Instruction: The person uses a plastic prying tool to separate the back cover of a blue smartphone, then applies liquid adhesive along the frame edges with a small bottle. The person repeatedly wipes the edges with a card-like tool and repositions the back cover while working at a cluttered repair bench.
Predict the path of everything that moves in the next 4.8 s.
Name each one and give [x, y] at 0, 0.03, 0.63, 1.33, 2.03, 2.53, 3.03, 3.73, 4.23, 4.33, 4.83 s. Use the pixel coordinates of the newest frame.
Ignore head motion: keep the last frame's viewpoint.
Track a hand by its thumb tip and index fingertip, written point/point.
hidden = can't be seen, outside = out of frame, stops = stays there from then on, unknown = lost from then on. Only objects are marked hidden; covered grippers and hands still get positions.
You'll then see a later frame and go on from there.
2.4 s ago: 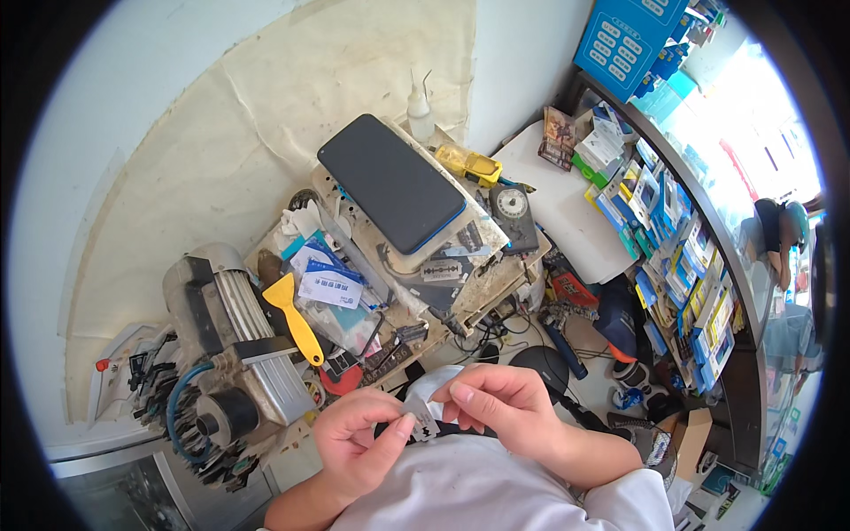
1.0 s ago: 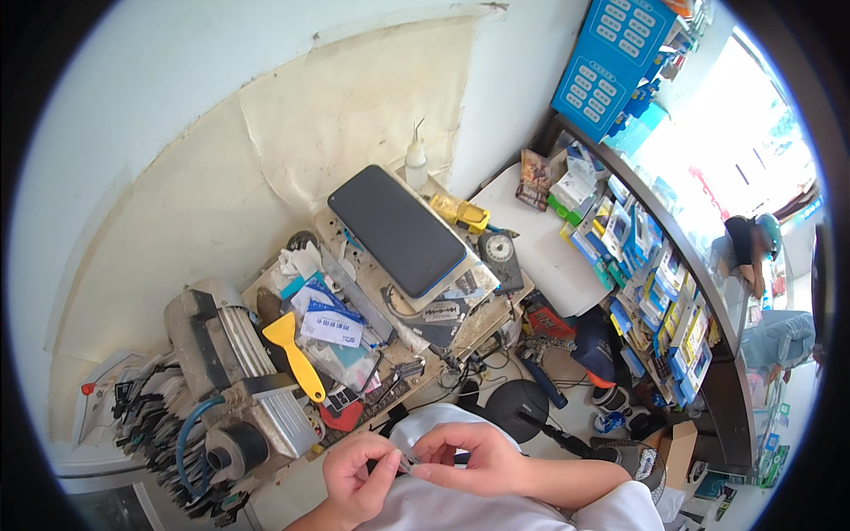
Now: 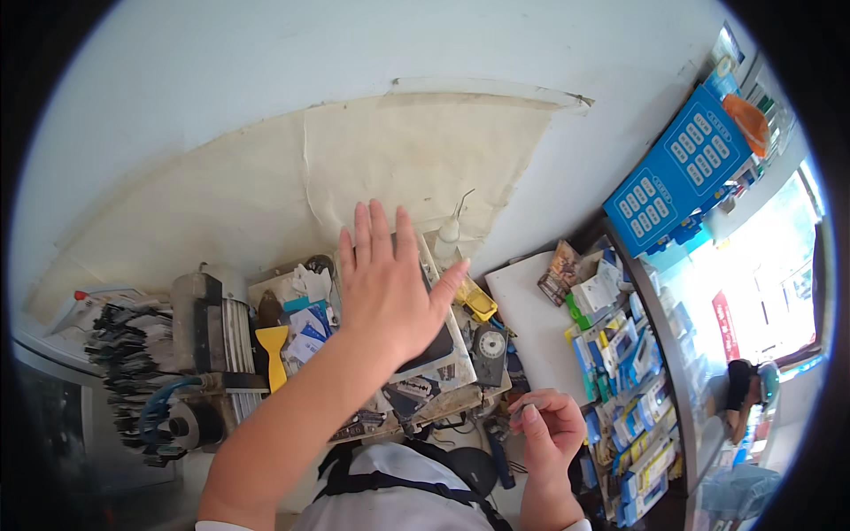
double-edged razor blade: [515, 413] [516, 410] [494, 409] hidden hidden hidden hidden hidden hidden hidden hidden
left hand: [458, 276]/[396, 213] [455, 266]/[392, 208] [451, 269]/[393, 211] [446, 269]/[393, 212] [422, 262]/[388, 211] unknown
right hand: [521, 415]/[527, 408] [522, 412]/[528, 404] [497, 408]/[505, 404] [423, 448]/[431, 441] [457, 432]/[466, 426] [407, 464]/[410, 456] [415, 472]/[422, 465] [435, 452]/[445, 447] [441, 429]/[454, 422] [438, 426]/[450, 419] [435, 423]/[447, 416]

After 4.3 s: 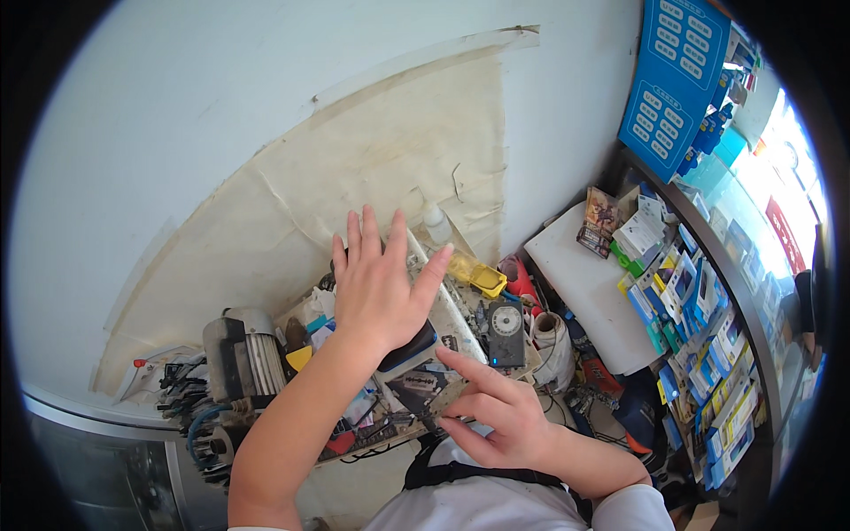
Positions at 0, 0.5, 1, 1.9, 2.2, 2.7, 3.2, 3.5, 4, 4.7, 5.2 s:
left hand: [442, 256]/[389, 213] [447, 258]/[392, 216] [449, 256]/[394, 215] [457, 245]/[404, 211] [456, 246]/[403, 212] [459, 244]/[403, 210] [458, 246]/[402, 209] [456, 247]/[401, 211] [451, 251]/[398, 215] [453, 255]/[422, 229] [454, 255]/[419, 222]
right hand: [449, 420]/[456, 411] [451, 416]/[457, 408] [443, 417]/[446, 408] [453, 409]/[441, 398] [454, 410]/[440, 397] [451, 409]/[440, 402] stops

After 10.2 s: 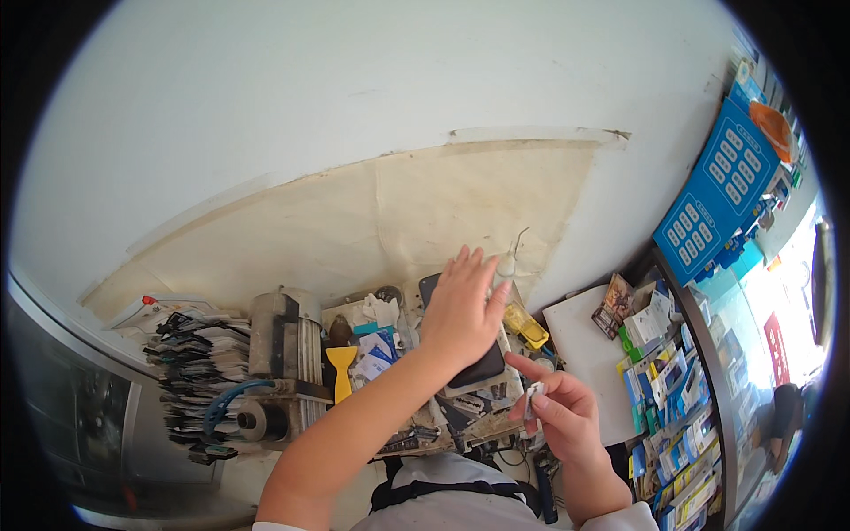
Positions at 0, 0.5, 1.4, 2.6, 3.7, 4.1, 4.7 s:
double-edged razor blade: [531, 401] [529, 395] [523, 357] [531, 345] hidden hidden [540, 350]
left hand: [505, 284]/[492, 255] [482, 413]/[466, 350] [488, 417]/[464, 356] [492, 417]/[464, 353] [538, 365]/[493, 296] [536, 372]/[486, 303] [515, 393]/[471, 322]
right hand: [535, 399]/[535, 397] [533, 396]/[533, 394] [527, 355]/[526, 356] [538, 344]/[533, 349] unknown

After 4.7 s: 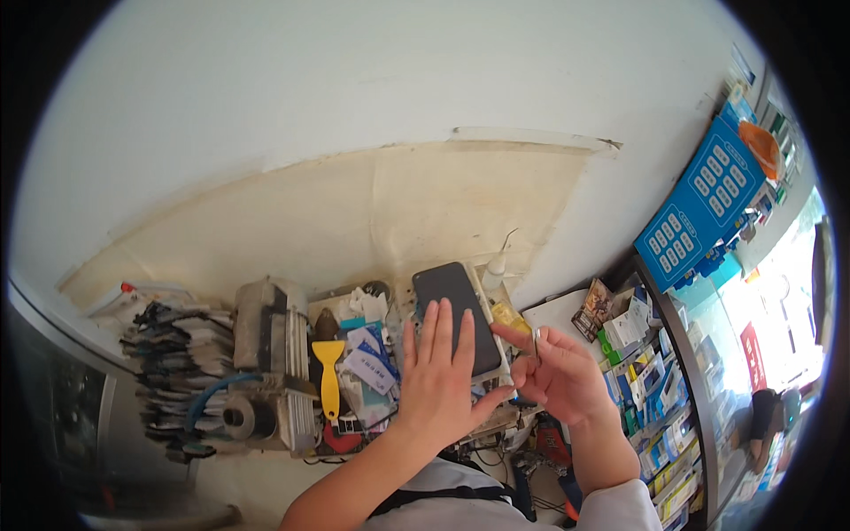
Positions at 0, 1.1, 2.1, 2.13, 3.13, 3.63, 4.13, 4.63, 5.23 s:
double-edged razor blade: [537, 345] [555, 399] [546, 406] stops
left hand: [509, 388]/[466, 317] [492, 402]/[464, 321] [499, 324]/[454, 261] [498, 325]/[452, 261] unknown
right hand: [546, 338]/[535, 346] [560, 395]/[545, 393] [550, 405]/[539, 403] [550, 405]/[539, 403] [553, 408]/[545, 407] stops

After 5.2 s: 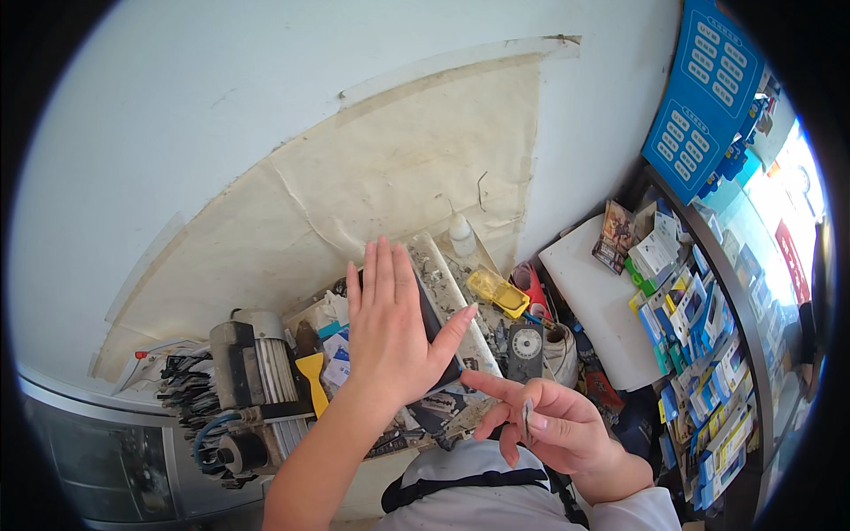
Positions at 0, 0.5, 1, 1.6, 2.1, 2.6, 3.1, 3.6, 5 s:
blue smartphone with black screen: [428, 319] [428, 319] [428, 319] [428, 319] [428, 319] [428, 319] [428, 319] [428, 319] [349, 325]
double-edged razor blade: [527, 417] [526, 416] [526, 417] [525, 421] [492, 435] [482, 443] [482, 442] [489, 434] [450, 437]
right hand: [532, 414]/[520, 418] [533, 414]/[520, 418] [531, 417]/[516, 414] [531, 417]/[518, 421] [501, 438]/[481, 394] [491, 443]/[473, 371] [490, 440]/[471, 372] [495, 434]/[472, 371] [461, 445]/[434, 397]

